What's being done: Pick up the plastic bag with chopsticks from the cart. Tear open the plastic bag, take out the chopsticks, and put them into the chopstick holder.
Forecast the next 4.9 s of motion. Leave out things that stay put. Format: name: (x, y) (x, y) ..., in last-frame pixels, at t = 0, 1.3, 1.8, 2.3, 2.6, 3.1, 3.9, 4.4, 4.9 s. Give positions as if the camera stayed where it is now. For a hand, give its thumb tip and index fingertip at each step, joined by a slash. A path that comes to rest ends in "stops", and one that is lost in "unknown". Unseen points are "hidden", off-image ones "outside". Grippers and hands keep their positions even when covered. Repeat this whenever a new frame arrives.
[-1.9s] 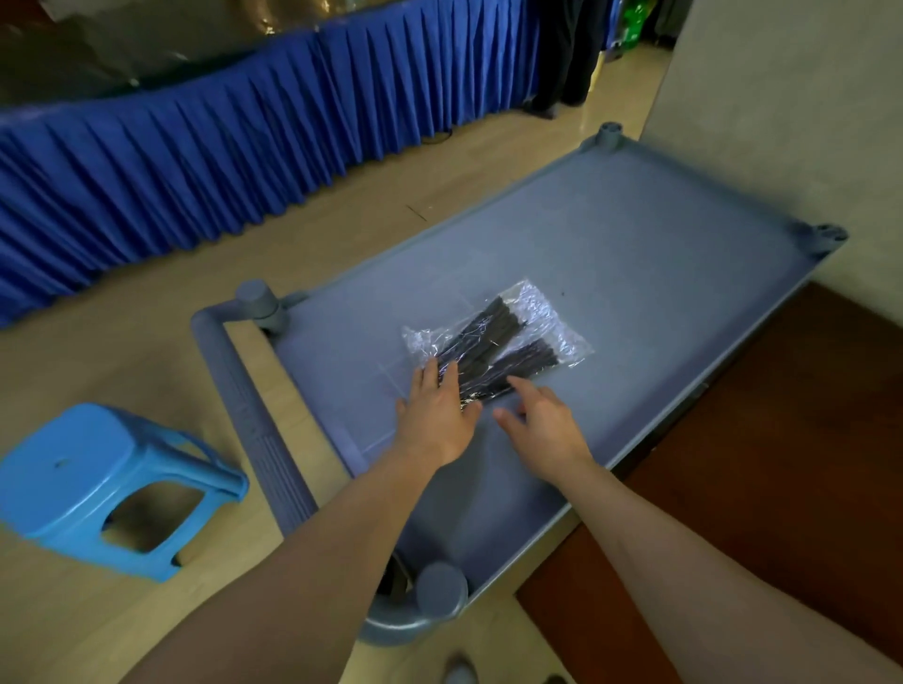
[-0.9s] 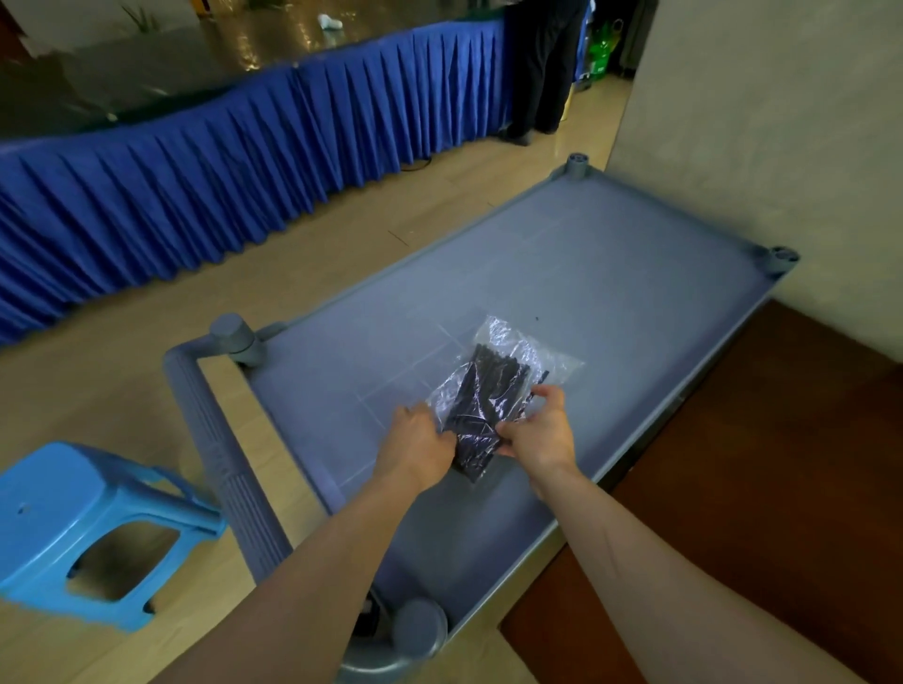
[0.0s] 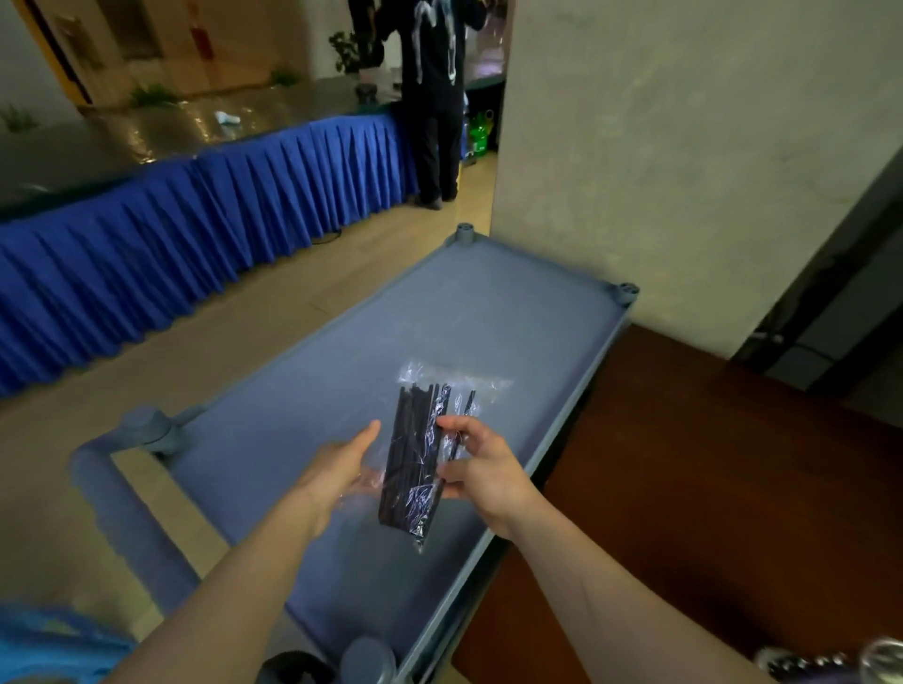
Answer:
clear plastic bag: (423, 451) (834, 334) outside outside outside outside outside outside outside
left hand: (378, 423)/(380, 454) (765, 292)/(748, 314) outside outside outside outside outside outside outside
right hand: (442, 478)/(432, 430) (884, 394)/outside outside outside outside outside outside outside outside

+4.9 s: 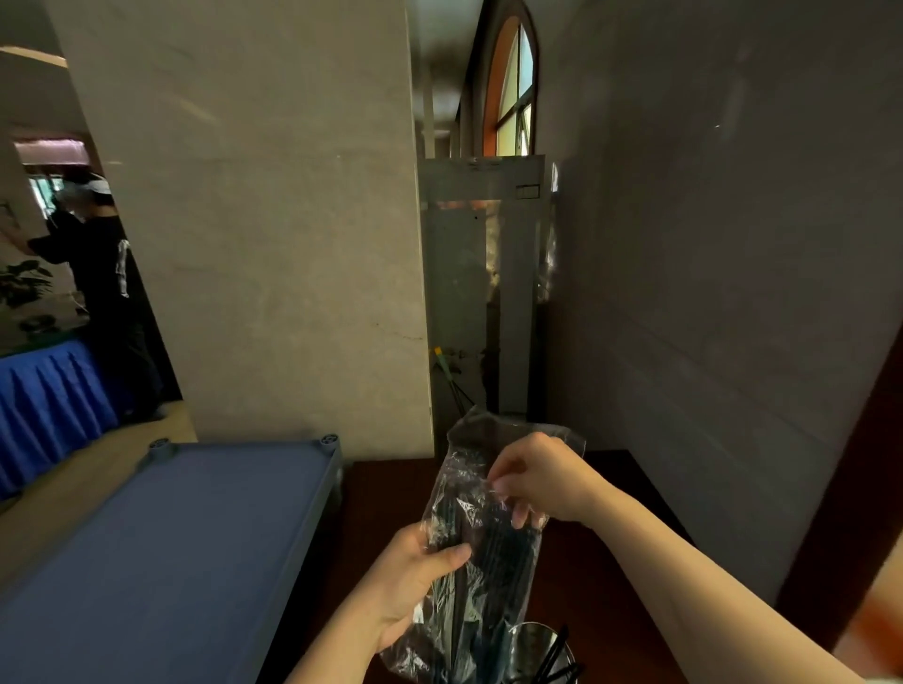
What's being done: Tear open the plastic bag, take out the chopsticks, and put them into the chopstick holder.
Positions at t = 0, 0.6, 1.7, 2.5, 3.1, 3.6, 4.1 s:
clear plastic bag: (480, 553) (495, 551) (493, 505) (482, 528) (474, 564) (420, 570) (434, 554)
bunch of black chopsticks: hidden (481, 585) (466, 490) (482, 465) (528, 442) (571, 471) (552, 604)
bunch of black chopsticks: hidden hidden hidden (485, 591) (468, 630) (432, 628) (458, 607)
left hand: (468, 559)/(476, 538) (494, 550)/(507, 523) (505, 519)/(510, 487) (485, 564)/(491, 532) (469, 610)/(478, 585) (434, 591)/(427, 573) (451, 575)/(444, 567)
right hand: (501, 485)/(494, 485) (454, 519)/(467, 508) (461, 437)/(470, 428) (479, 407)/(490, 407) (539, 382)/(553, 387) (573, 414)/(589, 418) (543, 547)/(556, 546)

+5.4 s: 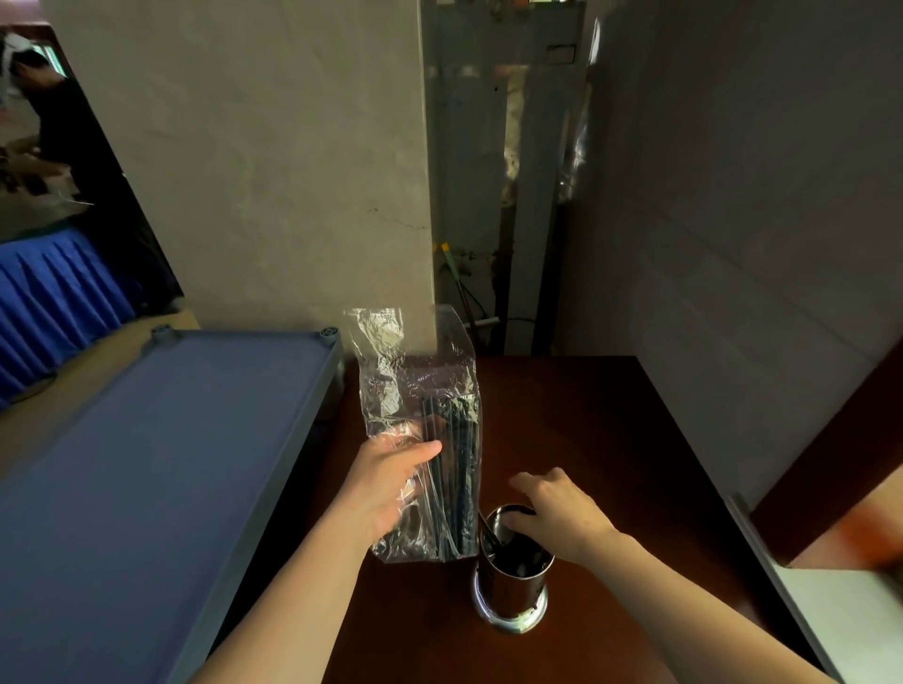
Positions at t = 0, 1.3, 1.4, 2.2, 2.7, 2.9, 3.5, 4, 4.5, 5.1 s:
clear plastic bag: (420, 437) (445, 440) (451, 442) (449, 449) (448, 452) (450, 450) (448, 459) (441, 463) (410, 452) (409, 450)
bunch of black chopsticks: (451, 477) (441, 483) (447, 484) (438, 485) (428, 467) (428, 456) (443, 413) (523, 324) (554, 411) (523, 513)
left hand: (445, 446)/(426, 426) (465, 475)/(472, 467) (469, 479)/(476, 479) (476, 471)/(470, 436) (478, 476)/(471, 473) (478, 484)/(471, 471) (474, 499)/(468, 491) (456, 504)/(456, 488) (437, 474)/(428, 461) (434, 475)/(432, 456)
right hand: (501, 510)/(511, 473) (533, 348)/(508, 344) (508, 351)/(484, 355) (399, 427)/(422, 409) (401, 396)/(417, 391) (414, 383)/(426, 386) (436, 350)/(442, 353) (529, 240)/(537, 250) (544, 338)/(554, 346) (509, 451)/(518, 457)

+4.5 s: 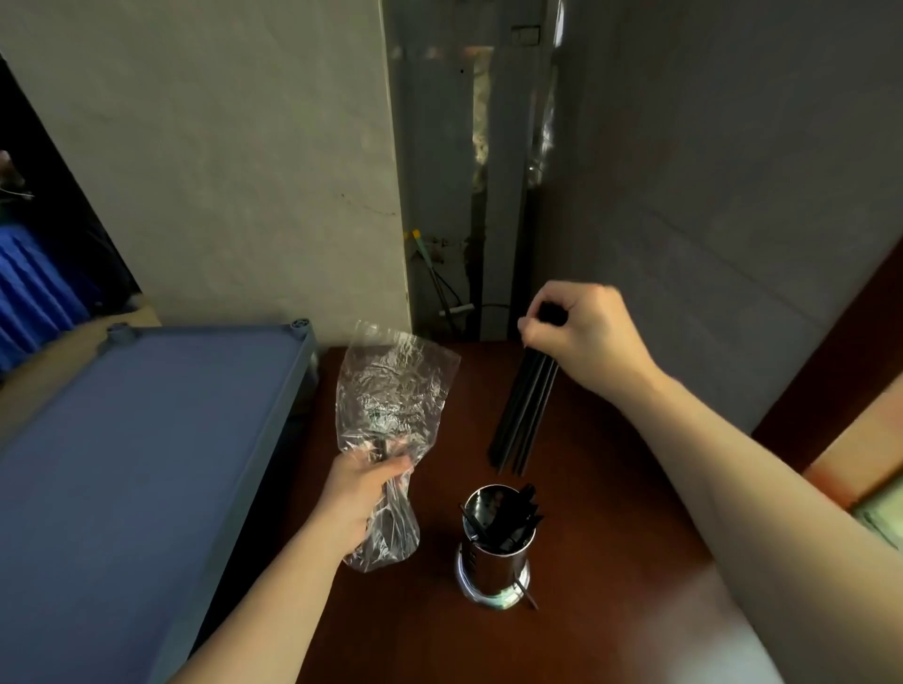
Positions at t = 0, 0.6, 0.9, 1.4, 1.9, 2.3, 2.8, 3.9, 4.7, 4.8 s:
clear plastic bag: (388, 441) (387, 440) (395, 439) (407, 437) (412, 436) (423, 438) (429, 437) (401, 451) (386, 442) (386, 445)
bunch of black chopsticks: (529, 391) (503, 494) (505, 501) (499, 522) (510, 515) (510, 515) (510, 515) (510, 515) hidden hidden
pair of black chopsticks: (387, 494) (385, 492) (393, 494) (405, 492) (406, 487) (418, 478) (416, 479) (519, 342) (500, 496) (499, 507)
left hand: (416, 462)/(407, 449) (413, 463)/(410, 444) (418, 460)/(417, 442) (429, 456)/(430, 439) (433, 459)/(433, 443) (450, 463)/(449, 456) (450, 465)/(451, 462) (426, 471)/(424, 449) (408, 458)/(403, 435) (409, 463)/(401, 442)
right hand: (517, 319)/(527, 327) (487, 435)/(496, 441) (483, 447)/(493, 452) (479, 484)/(487, 483) (481, 448)/(481, 444) (467, 368)/(450, 359) (416, 425)/(416, 398) (571, 283)/(566, 280) (497, 455)/(493, 450) (495, 466)/(487, 458)

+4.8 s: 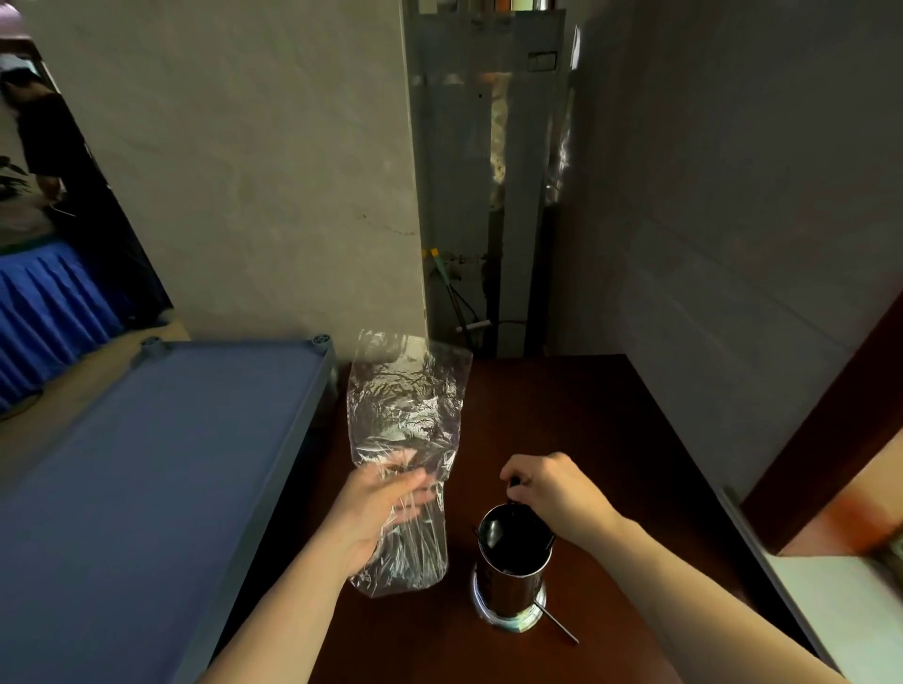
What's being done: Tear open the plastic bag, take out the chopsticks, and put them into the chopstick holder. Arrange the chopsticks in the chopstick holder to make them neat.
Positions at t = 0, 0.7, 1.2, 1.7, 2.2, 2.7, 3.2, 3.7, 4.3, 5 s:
clear plastic bag: (405, 460) (388, 493) (367, 510) (398, 571) stops
pair of black chopsticks: (515, 525) (516, 552) hidden hidden hidden hidden hidden hidden hidden hidden
single black chopstick: (533, 602) (533, 602) (533, 602) (533, 602) (533, 602) (538, 596) (543, 598) (544, 600) (583, 628) (632, 614)
left hand: (426, 478)/(418, 457) (388, 510)/(359, 482) (362, 522)/(319, 492) (401, 481)/(389, 452) (488, 515)/(492, 514) (471, 521)/(482, 515) (469, 519)/(485, 513) (468, 514)/(486, 516) (475, 512)/(490, 513) (483, 510)/(498, 515)
right hand: (511, 483)/(504, 475) (511, 522)/(505, 511) (528, 524)/(531, 476) (588, 549)/(585, 541) (578, 648)/(577, 632) (569, 636)/(567, 633) (570, 634)/(568, 635) (572, 642)/(577, 642) (624, 679)/(633, 678) (676, 635)/(687, 640)

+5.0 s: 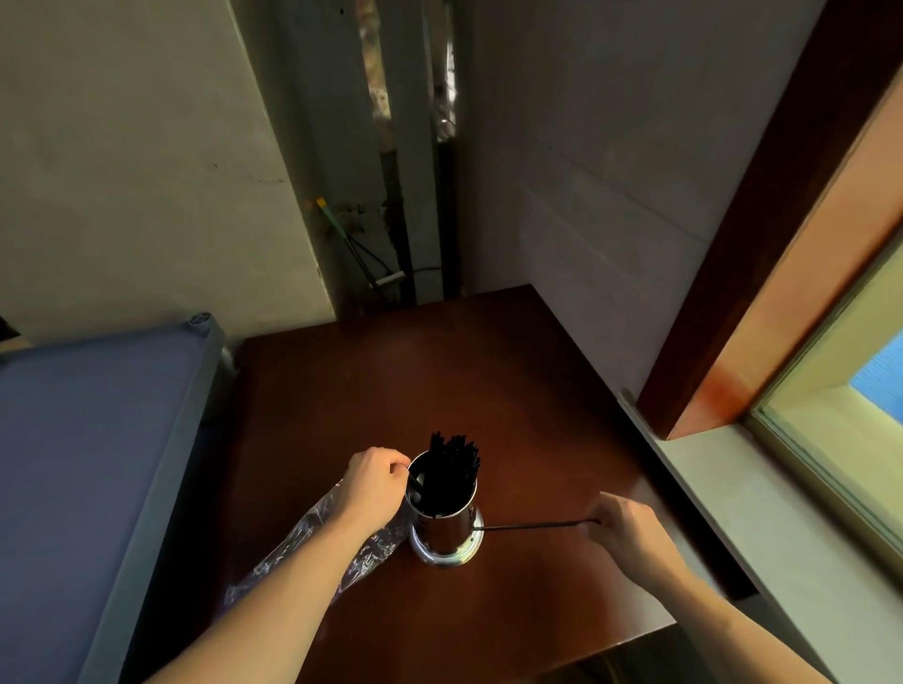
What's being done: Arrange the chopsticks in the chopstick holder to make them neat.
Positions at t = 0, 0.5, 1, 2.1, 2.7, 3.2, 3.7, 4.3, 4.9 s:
single black chopstick: (536, 526) (506, 439) (450, 426) hidden hidden hidden hidden hidden hidden
left hand: (392, 464)/(409, 465) (398, 467)/(415, 466) (396, 465)/(403, 450) (459, 527)/(412, 433) (444, 491)/(419, 431) (442, 478)/(432, 430) (417, 470)/(423, 418) (478, 445)/(468, 411) (475, 418)/(480, 437)
right hand: (583, 531)/(591, 533) (542, 434)/(556, 440) (476, 396)/(477, 388) (460, 498)/(483, 431) (451, 466)/(443, 451) (477, 472)/(449, 456) (454, 461)/(449, 459) (473, 409)/(463, 412) (464, 402)/(452, 379)

